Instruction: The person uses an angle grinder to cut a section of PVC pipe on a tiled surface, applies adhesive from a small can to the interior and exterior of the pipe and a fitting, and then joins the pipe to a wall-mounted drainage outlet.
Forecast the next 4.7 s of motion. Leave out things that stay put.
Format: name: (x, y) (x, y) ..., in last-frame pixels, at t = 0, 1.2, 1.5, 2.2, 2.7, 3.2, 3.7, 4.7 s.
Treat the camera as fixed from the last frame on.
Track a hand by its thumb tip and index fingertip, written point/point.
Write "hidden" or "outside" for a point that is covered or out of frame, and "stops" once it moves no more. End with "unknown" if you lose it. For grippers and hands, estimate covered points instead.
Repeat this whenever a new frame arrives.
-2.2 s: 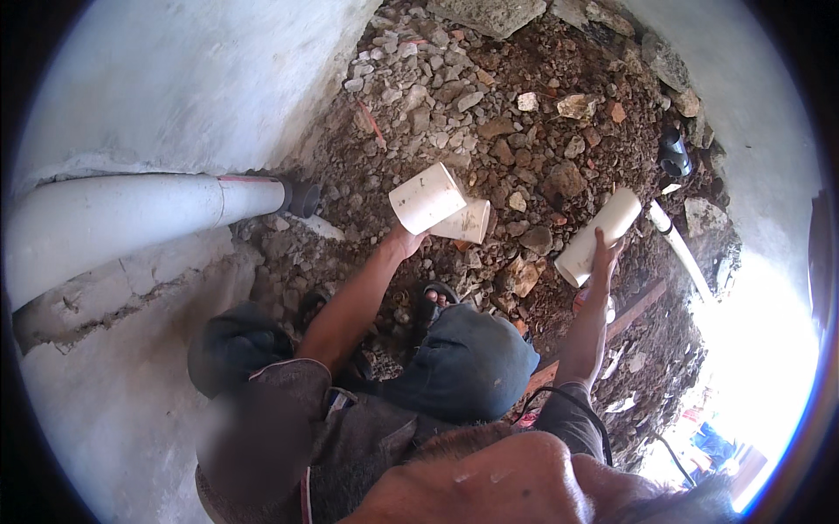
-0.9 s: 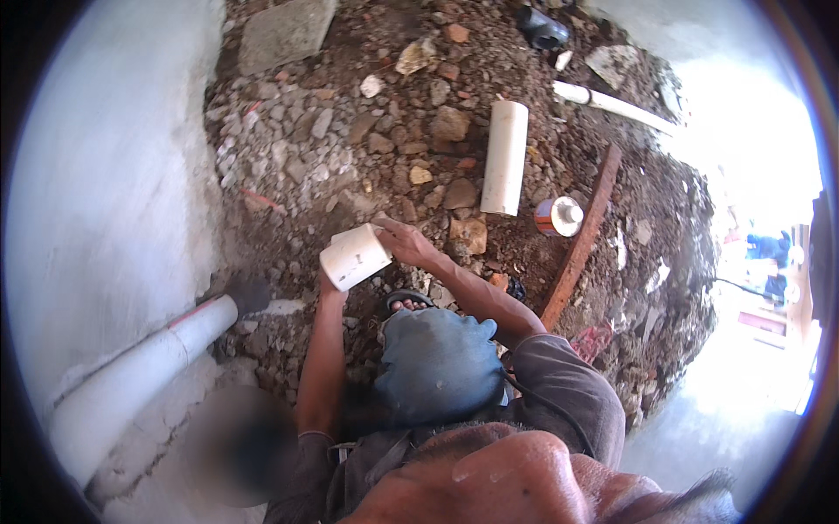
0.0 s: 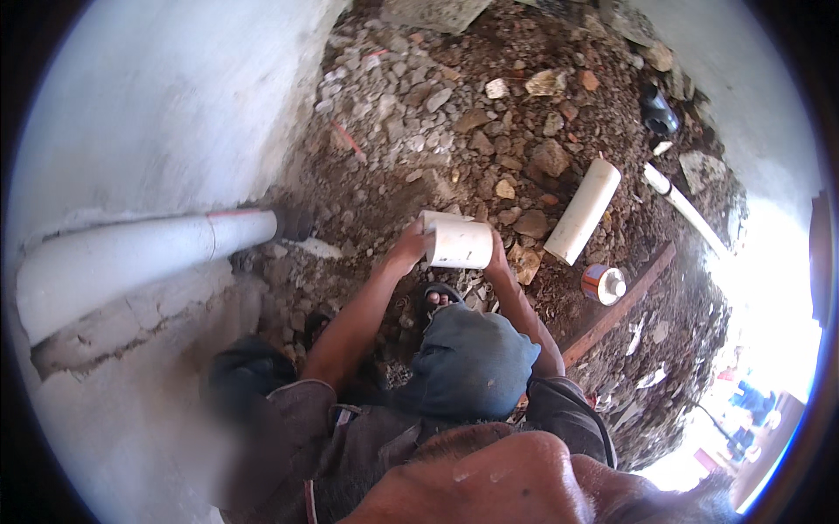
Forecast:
short white PVC pipe with dirt smudges: (443, 220) (463, 246) (503, 264) (497, 271) (505, 247) (506, 250) (489, 243) (505, 238)
short white PVC pipe: (460, 245) (538, 264) (549, 305) (553, 289) (554, 283) stops
left hand: (442, 232)/(445, 222) (446, 237)/(456, 237) (485, 260)/(495, 259) (483, 266)/(488, 270) (495, 251)/(488, 241) (502, 260)/(491, 244) (515, 225)/(522, 214) (501, 226)/(490, 192)
right hand: (467, 238)/(465, 228) (560, 257)/(559, 247) (567, 294)/(565, 284) (573, 285)/(578, 277) (546, 295)/(550, 296) (552, 287)/(560, 277) (542, 226)/(531, 225) (511, 247)/(533, 224)

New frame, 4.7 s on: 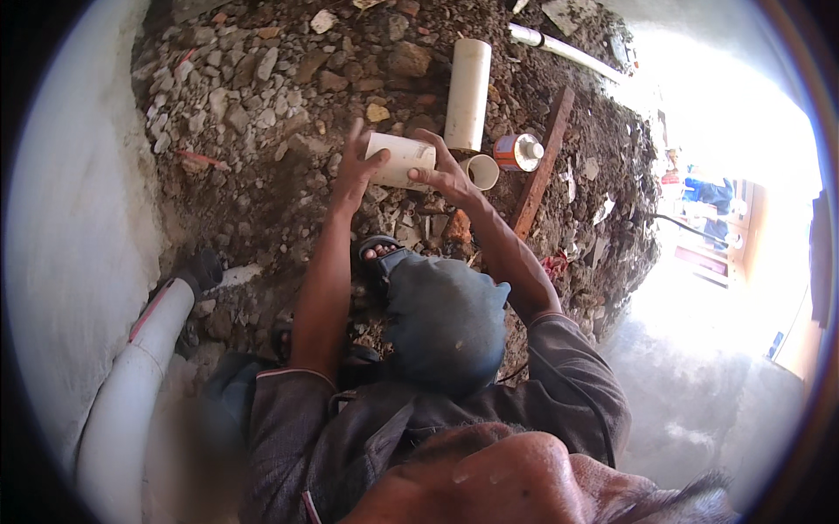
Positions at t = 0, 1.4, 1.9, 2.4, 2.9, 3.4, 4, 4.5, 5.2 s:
short white PVC pipe with dirt smudges: (400, 162) (274, 237) (311, 230) (358, 219) (360, 212) (365, 205) (385, 142) (365, 181) (385, 189)
left hand: (390, 154)/(360, 125) (226, 271)/(214, 298) (224, 274)/(210, 288) (228, 251)/(222, 258) (254, 231)/(243, 237) (233, 226)/(217, 243) (305, 197)/(298, 177) (352, 178)/(354, 165) (401, 202)/(375, 162)
right hand: (411, 169)/(420, 133) (284, 246)/(274, 211) (321, 243)/(309, 204) (368, 237)/(355, 191) (373, 230)/(361, 187) (380, 229)/(372, 181) (416, 144)/(389, 141) (439, 170)/(446, 150) (520, 152)/(531, 143)

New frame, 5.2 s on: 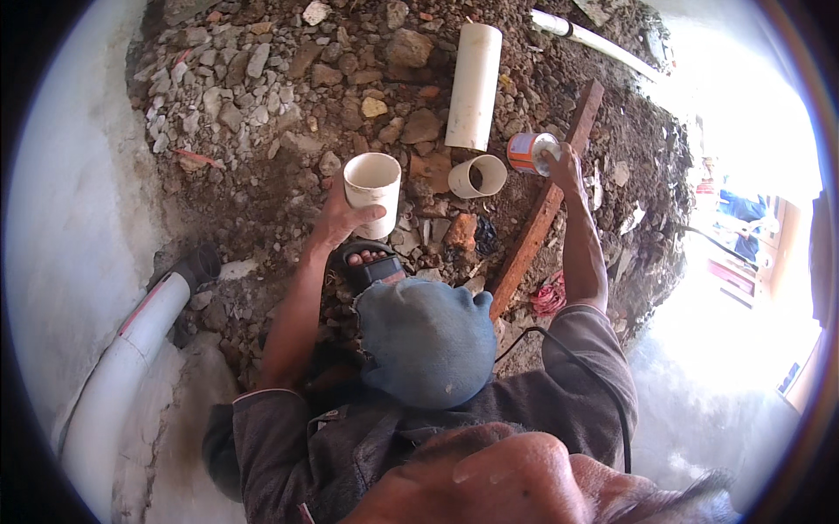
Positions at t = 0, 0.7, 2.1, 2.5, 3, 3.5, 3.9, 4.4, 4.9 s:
short white PVC pipe with dirt smudges: (372, 194) (412, 222) (416, 225) stops
orange and white adhesive can: (531, 153) (529, 154) (352, 172) (364, 172) (543, 146) (536, 155) (538, 152) (526, 152) (526, 152)
white can cap with applicator brush: (552, 155) (551, 153) (392, 158) (403, 162) (570, 159) (548, 162) (552, 160) (564, 168) (559, 185)
left hand: (386, 209)/(366, 163) (429, 228)/(405, 184) (314, 148)/(341, 130) (319, 152)/(345, 134) (524, 111)/(527, 111) (532, 172)/(537, 132) (526, 176)/(540, 133) (408, 197)/(386, 175) (433, 230)/(389, 193)
right hand: (543, 153)/(556, 144) (540, 153)/(553, 141) (390, 171)/(387, 146) (393, 166)/(410, 149) (561, 169)/(566, 148) (543, 166)/(552, 150) (553, 164)/(554, 146) (559, 170)/(571, 158) (569, 181)/(569, 181)

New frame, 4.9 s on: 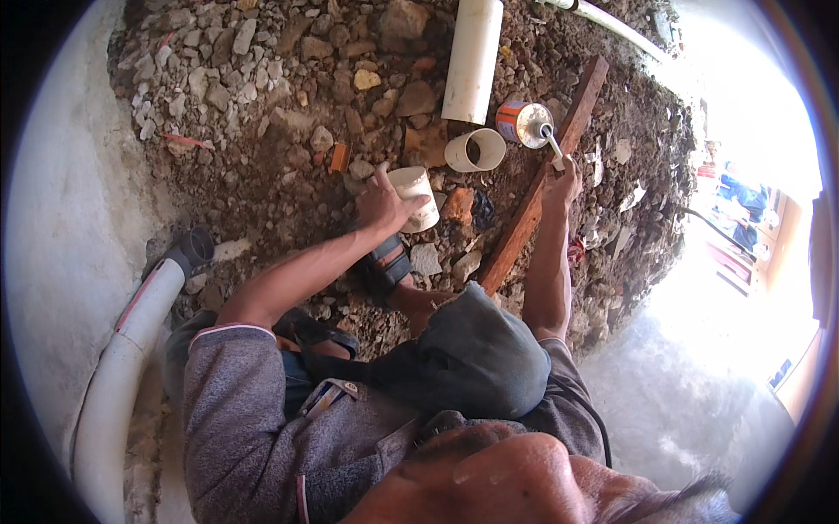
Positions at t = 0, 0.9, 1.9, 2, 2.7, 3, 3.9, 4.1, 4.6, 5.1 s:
short white PVC pipe with dirt smudges: (413, 199) (411, 155) (330, 134) (328, 137) (320, 130) (312, 116) (309, 107) stops
white can cap with applicator brush: (558, 160) (572, 162) (450, 114) (451, 112) (439, 106) (415, 108) (376, 156) (381, 161) (373, 142) (381, 144)
left hand: (428, 203)/(382, 166) (387, 141)/(415, 131) (325, 121)/(319, 98) (321, 124)/(316, 100) (285, 116)/(313, 104) (298, 110)/(306, 105) (282, 107)/(300, 109) stops
right hand: (570, 156)/(569, 156) (584, 172)/(573, 156) (463, 120)/(449, 91) (463, 116)/(449, 87) (450, 110)/(437, 84) (406, 124)/(417, 89) (369, 166)/(373, 150) (377, 170)/(378, 150) (366, 151)/(374, 131) (373, 155)/(382, 132)

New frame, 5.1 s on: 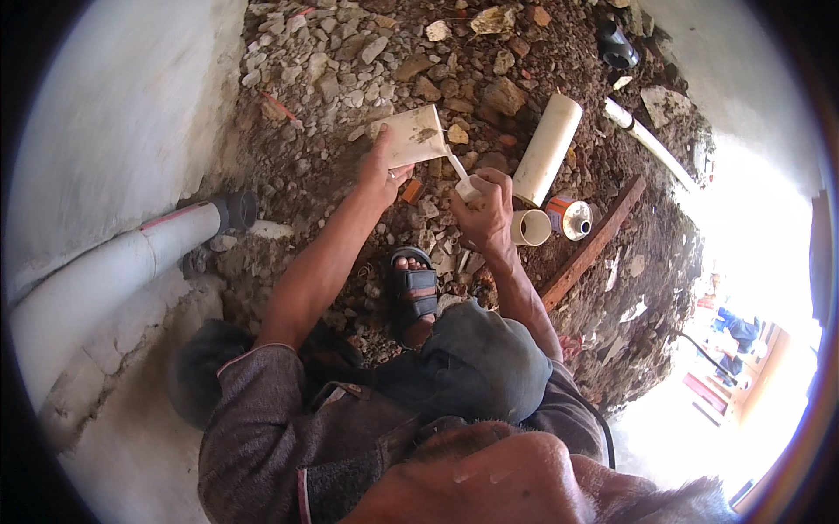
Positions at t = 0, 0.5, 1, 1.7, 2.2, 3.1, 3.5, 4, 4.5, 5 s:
short white PVC pipe with dirt smudges: (409, 136) (412, 145) (412, 145) (428, 140) (432, 143) (434, 160) (426, 154) (315, 91) (229, 180) (272, 161)
white can cap with applicator brush: (468, 189) (616, 244) (580, 222) (589, 238) (504, 168) (519, 154) (598, 220) (413, 165) (350, 166) (619, 239)
left hand: (386, 126)/(397, 138) (391, 135)/(390, 145) (390, 134)/(393, 144) (389, 132)/(417, 151) (387, 132)/(424, 150) (414, 149)/(409, 147) (407, 146)/(405, 145) (283, 90)/(294, 92) (193, 198)/(198, 194) (238, 158)/(248, 159)
right hand: (456, 195)/(475, 178) (609, 241)/(625, 238) (571, 224)/(586, 215) (595, 237)/(597, 227) (511, 166)/(506, 154) (519, 154)/(523, 138) (599, 202)/(601, 197) (415, 162)/(414, 153) (352, 159)/(349, 158) (618, 236)/(626, 233)

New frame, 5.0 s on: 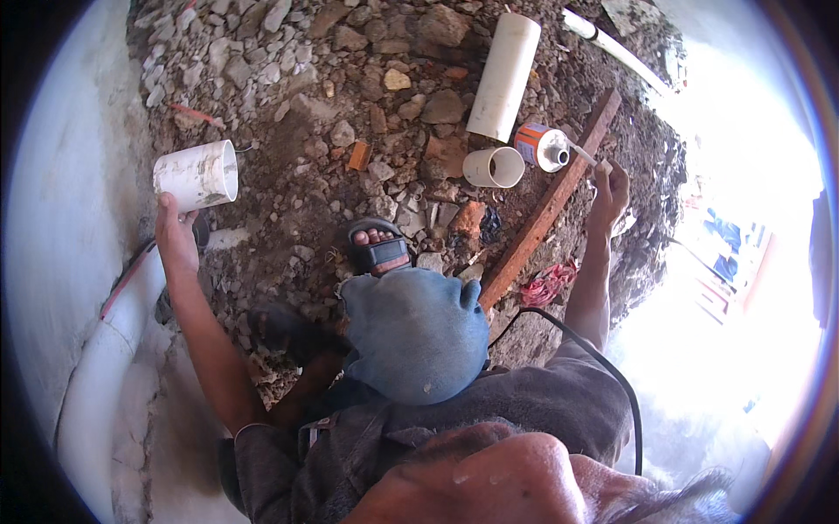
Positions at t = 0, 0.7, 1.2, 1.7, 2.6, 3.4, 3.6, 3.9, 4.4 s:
short white PVC pipe with dirt smudges: (197, 177) (268, 180) (267, 190) (265, 224) (218, 213) stops
white can cap with applicator brush: (602, 169) (561, 153) (555, 147) hidden hidden hidden hidden hidden hidden
left hand: (160, 193)/(174, 183) (243, 186)/(248, 184) (252, 195)/(250, 198) (278, 228)/(255, 204) (237, 241)/(240, 239) (226, 232)/(229, 228) (225, 232)/(228, 227) (220, 231)/(224, 227) (223, 230)/(231, 220)
right hand: (601, 167)/(608, 161) (553, 155)/(566, 142) (544, 127)/(557, 105) (283, 227)/(210, 195) (223, 224)/(229, 185) (239, 230)/(230, 189) (243, 230)/(226, 191) (234, 223)/(224, 187) (231, 231)/(209, 194)

